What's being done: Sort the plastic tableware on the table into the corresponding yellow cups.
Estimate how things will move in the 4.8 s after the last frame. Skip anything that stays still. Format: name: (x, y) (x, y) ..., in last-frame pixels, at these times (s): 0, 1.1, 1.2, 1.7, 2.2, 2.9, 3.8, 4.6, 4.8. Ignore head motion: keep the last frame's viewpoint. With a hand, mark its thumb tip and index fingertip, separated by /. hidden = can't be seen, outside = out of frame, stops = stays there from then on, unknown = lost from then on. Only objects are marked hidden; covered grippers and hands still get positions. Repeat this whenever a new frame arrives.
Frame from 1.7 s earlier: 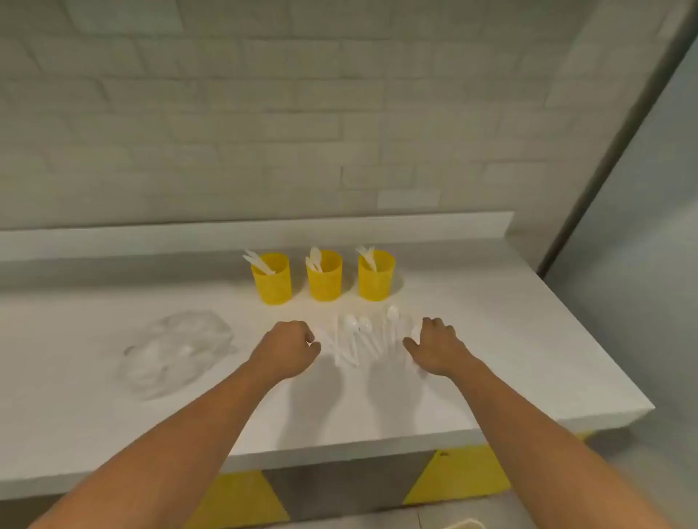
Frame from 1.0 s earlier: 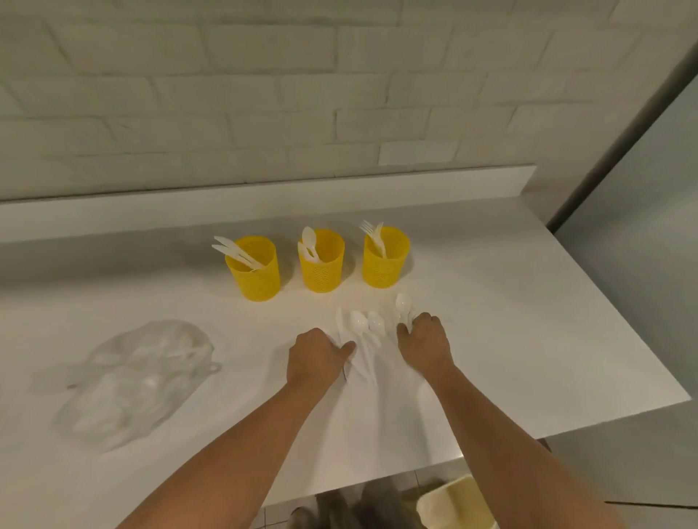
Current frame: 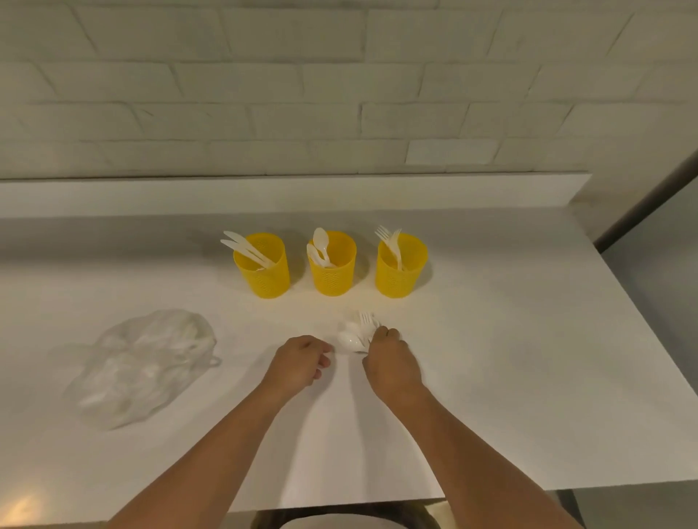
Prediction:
small bunch of white plastic cutlery: (357, 336) (349, 320) (352, 316) (343, 305) (340, 298) (337, 291) (326, 292) (330, 272) (334, 268)
pair of white plastic forks: hidden hidden hidden (370, 291) (416, 236) (401, 251) hidden (397, 249) (397, 249)
few white plastic spoons: hidden hidden hidden hidden hidden hidden (412, 218) (361, 254) (345, 256)
left hand: (316, 348)/(332, 354) (360, 297)/(375, 303) (361, 291)/(377, 297) (356, 288)/(367, 285) (354, 279)/(354, 289) (351, 267)/(354, 270) (329, 253)/(338, 280) (333, 239)/(351, 245) (318, 234)/(343, 246)
right hand: (369, 350)/(379, 335) (366, 327)/(357, 324) (367, 320)/(360, 317) (370, 306)/(363, 301) (412, 251)/(412, 246) (412, 252)/(421, 243) (401, 233)/(393, 249) (341, 287)/(343, 293) (341, 289)/(345, 295)

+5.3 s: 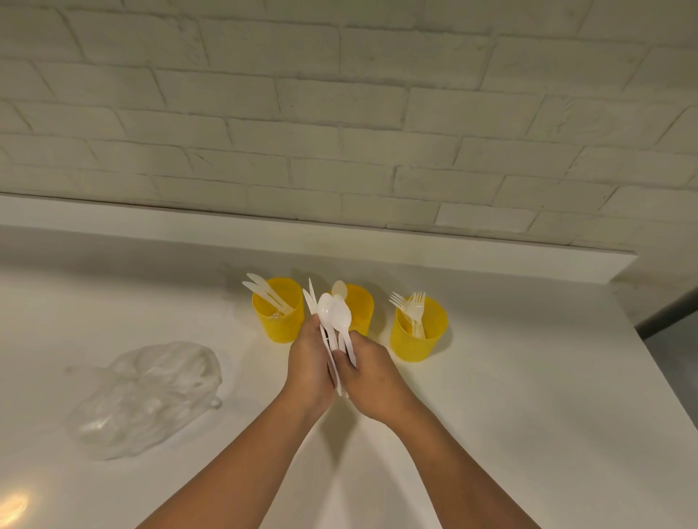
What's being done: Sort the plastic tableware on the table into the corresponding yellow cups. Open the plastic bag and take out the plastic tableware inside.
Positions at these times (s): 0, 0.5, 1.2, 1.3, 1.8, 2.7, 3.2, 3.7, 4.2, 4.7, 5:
translucent plastic bag: (146, 398) (146, 398) (146, 398) (146, 398) (146, 398) (146, 398) (146, 398) (129, 403) (238, 432) (338, 450) (351, 449)
small bunch of white plastic cutlery: (330, 333) (299, 328) (282, 305) (282, 301) (279, 268) (273, 288) (267, 290) stops
few white plastic spoons: (340, 325) (357, 299) (342, 295) (346, 298) stops
left hand: (325, 317)/(345, 317) (297, 312)/(311, 318) (277, 288)/(296, 294) (277, 285)/(295, 288) (273, 258)/(286, 265) (276, 288)/(265, 271) (107, 338)/(85, 318) (133, 420)/(108, 387) (228, 449)/(225, 400) (325, 469)/(324, 414) (341, 440)/(331, 409)
right hand: (338, 348)/(331, 343) (349, 311)/(348, 318) (340, 292)/(350, 273) (334, 296)/(347, 272) (274, 303)/(273, 302) (284, 290)/(280, 282) (187, 332)/(180, 314) (161, 404)/(171, 367) (260, 439)/(275, 411) (364, 456)/(367, 436) (387, 438)/(387, 409)

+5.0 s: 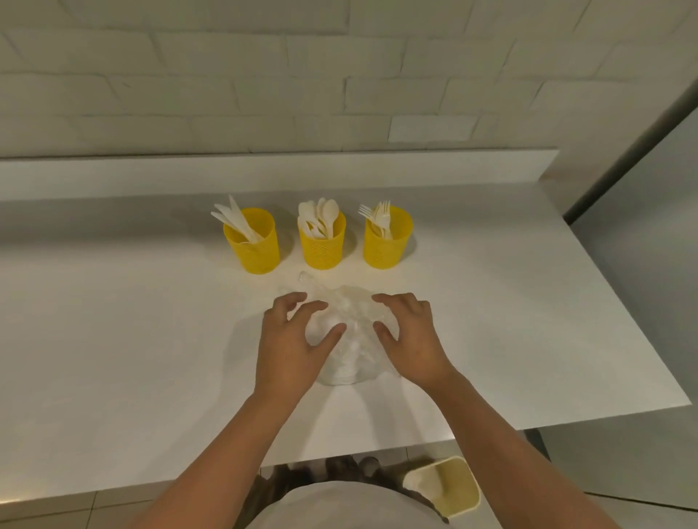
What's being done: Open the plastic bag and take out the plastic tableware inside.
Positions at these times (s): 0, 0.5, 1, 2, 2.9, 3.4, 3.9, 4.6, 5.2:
left hand: (340, 328)/(326, 307) (335, 321)/(336, 321) (325, 305)/(308, 281) (330, 311)/(340, 289) (300, 303)/(302, 270) (299, 299)/(294, 268) (322, 304)/(313, 284) (312, 308)/(308, 266) (323, 376)/(315, 285)
right hand: (377, 322)/(373, 301) (366, 317)/(362, 320) (381, 305)/(383, 289) (376, 301)/(356, 277) (382, 294)/(409, 300) (409, 304)/(404, 297) (374, 304)/(391, 272) (380, 327)/(395, 293) (398, 328)/(401, 287)

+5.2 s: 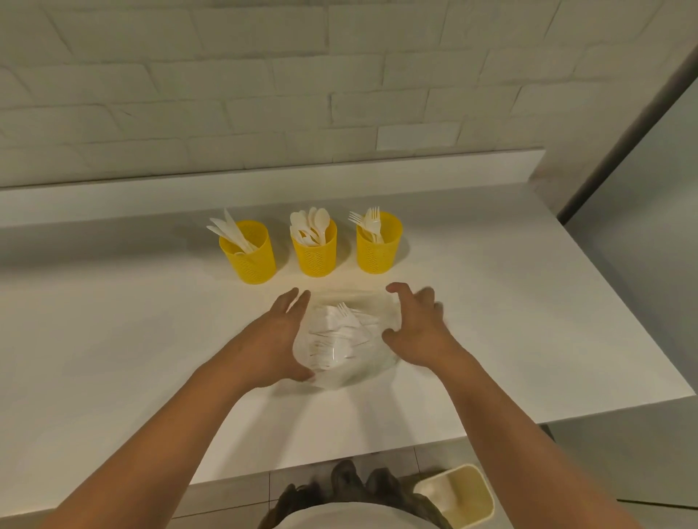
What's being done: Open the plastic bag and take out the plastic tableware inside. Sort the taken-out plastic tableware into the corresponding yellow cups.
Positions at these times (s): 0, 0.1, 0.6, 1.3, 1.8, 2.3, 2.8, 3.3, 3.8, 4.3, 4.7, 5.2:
translucent plastic bag: (344, 338) (339, 340) (328, 346) (327, 347) (314, 350) (301, 349) (318, 356) stops
large bunch of white plastic cutlery: (338, 332) (338, 332) (330, 336) (329, 339) (315, 333) (317, 313) (335, 264) (330, 269) (326, 261) (328, 247) (325, 249) (335, 250)
left hand: (316, 378)/(306, 290) (327, 364)/(310, 287) (302, 316)/(295, 319) (294, 313)/(293, 320) (250, 308)/(261, 313) (235, 306)/(249, 304) (292, 286)/(275, 262) (314, 268)/(329, 271) (320, 260)/(318, 254) (314, 246)/(322, 251) (319, 253)/(325, 246) (310, 257)/(323, 246)
right hand: (388, 328)/(390, 288) (370, 314)/(369, 279) (344, 372)/(339, 322) (340, 363)/(340, 327) (322, 354)/(321, 326) (327, 339)/(321, 324) (327, 282)/(321, 264) (321, 282)/(307, 269) (317, 272)/(302, 258) (325, 263)/(313, 250) (318, 260)/(308, 245) (324, 267)/(317, 248)

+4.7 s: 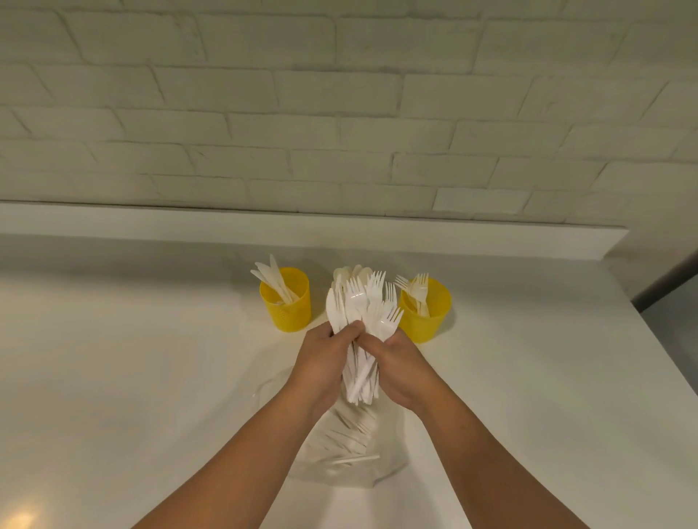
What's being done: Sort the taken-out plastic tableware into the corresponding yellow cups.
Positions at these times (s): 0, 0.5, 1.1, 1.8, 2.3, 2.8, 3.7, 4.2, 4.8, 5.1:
large bunch of white plastic cutlery: (365, 329) (375, 332) (380, 331) (386, 329) (368, 331) (385, 314) (376, 311) (374, 311) (375, 328) (376, 329)
bunch of white plastic knives: hidden (343, 336) (336, 338) (322, 312) (326, 282) (276, 253) (287, 273) (282, 278) stops
left hand: (358, 325)/(366, 317) (348, 327)/(364, 316) (346, 320)/(362, 311) (328, 288)/(336, 293) (335, 250)/(342, 276) (287, 236)/(290, 261) (307, 275)/(286, 250) (335, 256)/(321, 240) (360, 303)/(373, 303) (362, 305)/(361, 289)
right hand: (356, 331)/(347, 311) (360, 338)/(356, 315) (360, 332)/(359, 311) (364, 333)/(363, 320) (350, 340)/(344, 332) (363, 319)/(368, 322) (355, 316)/(360, 329) (352, 310)/(348, 316) (365, 322)/(342, 336) (367, 320)/(341, 328)

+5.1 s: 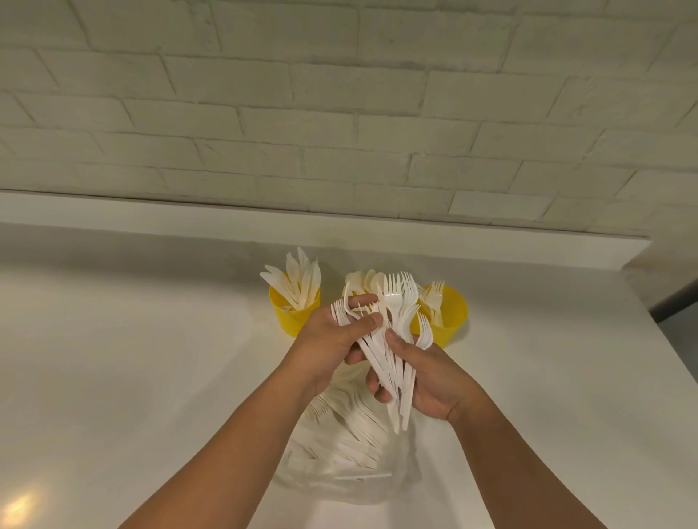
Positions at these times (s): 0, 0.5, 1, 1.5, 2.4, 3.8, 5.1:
large bunch of white plastic cutlery: (393, 342) (401, 343) (407, 340) (430, 348) (514, 338) (497, 331) (505, 328)
few white plastic forks: hidden hidden (368, 316) (380, 325) (452, 293) (434, 299) (434, 299)
pair of white plastic knives: hidden hidden hidden hidden hidden (457, 308) (442, 293)
left hand: (378, 317)/(377, 298) (382, 307)/(375, 305) (372, 314)/(381, 319) (386, 317)/(390, 317) (453, 305)/(458, 269) (462, 327)/(471, 334) (439, 300)/(453, 320)
right hand: (384, 332)/(355, 339) (383, 337)/(370, 336) (387, 333)/(375, 321) (413, 341)/(406, 323) (495, 330)/(483, 330) (475, 315)/(456, 295) (483, 312)/(462, 300)

